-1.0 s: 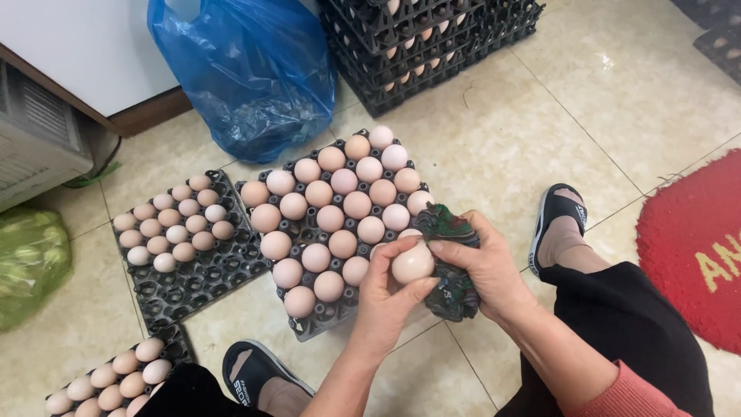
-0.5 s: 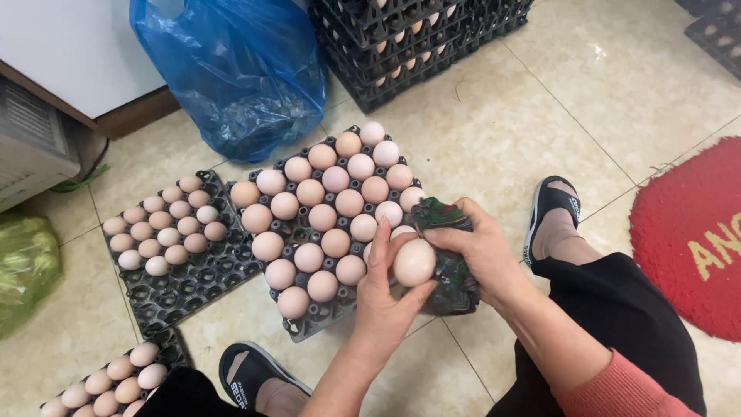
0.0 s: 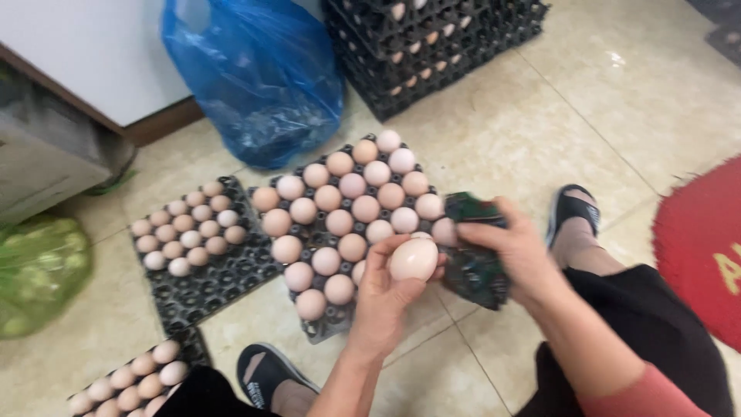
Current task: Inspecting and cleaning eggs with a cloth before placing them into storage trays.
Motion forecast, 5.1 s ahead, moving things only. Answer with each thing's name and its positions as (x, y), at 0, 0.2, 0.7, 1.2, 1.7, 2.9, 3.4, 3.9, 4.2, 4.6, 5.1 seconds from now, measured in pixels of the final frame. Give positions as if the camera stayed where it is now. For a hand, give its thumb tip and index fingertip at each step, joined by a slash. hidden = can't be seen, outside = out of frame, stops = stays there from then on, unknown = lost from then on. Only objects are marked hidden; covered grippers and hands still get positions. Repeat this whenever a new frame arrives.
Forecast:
dark green patterned cloth: (475, 251) (493, 242) (518, 229) (527, 230) (524, 229) (528, 231) (521, 239) (521, 242) (508, 246) (482, 248) (483, 251)
cream-colored egg: (413, 259) (399, 256) (315, 223) hidden hidden (324, 234) stops
pinkish-brown egg: (339, 222) (339, 222) (339, 222) (349, 216) (342, 202) hidden hidden hidden (360, 221) stops
pinkish-brown egg: (366, 208) (366, 208) (366, 208) (366, 208) (366, 208) (376, 204) (390, 209) (386, 210) (441, 227) (460, 239) (462, 245)
left hand: (424, 282)/(402, 233) (370, 263)/(400, 233) (321, 228)/(311, 213) (348, 227)/(334, 222) (328, 221)/(323, 194) (378, 211)/(360, 206) (372, 224)/(366, 197) (380, 232)/(365, 184) (430, 253)/(403, 192) (446, 270)/(417, 201) (446, 274)/(413, 205)
right hand: (469, 228)/(472, 214) (492, 217)/(490, 197) (524, 206)/(520, 180) (528, 210)/(525, 182) (530, 204)/(522, 178) (528, 212)/(530, 187) (521, 219)/(516, 191) (519, 222)/(519, 200) (486, 232)/(502, 210) (471, 238)/(484, 223) (472, 237)/(483, 222)

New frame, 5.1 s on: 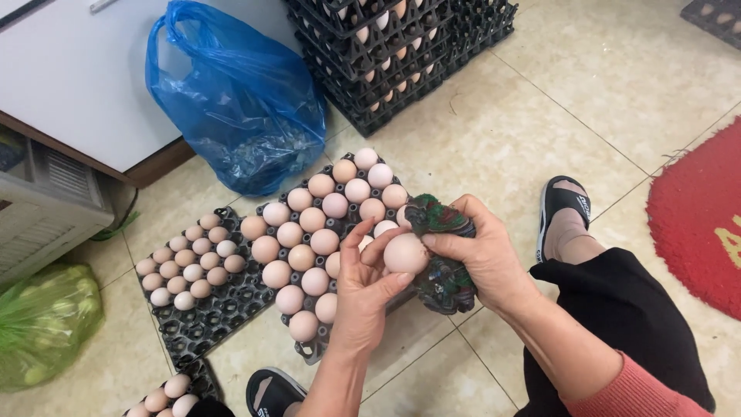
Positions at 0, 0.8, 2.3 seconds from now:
dark green patterned cloth: (442, 255) (435, 261) (519, 221)
left hand: (407, 281)/(371, 218) (407, 280)/(369, 221) (370, 217)/(367, 202)
right hand: (430, 242)/(440, 226) (424, 250)/(436, 236) (525, 199)/(521, 169)

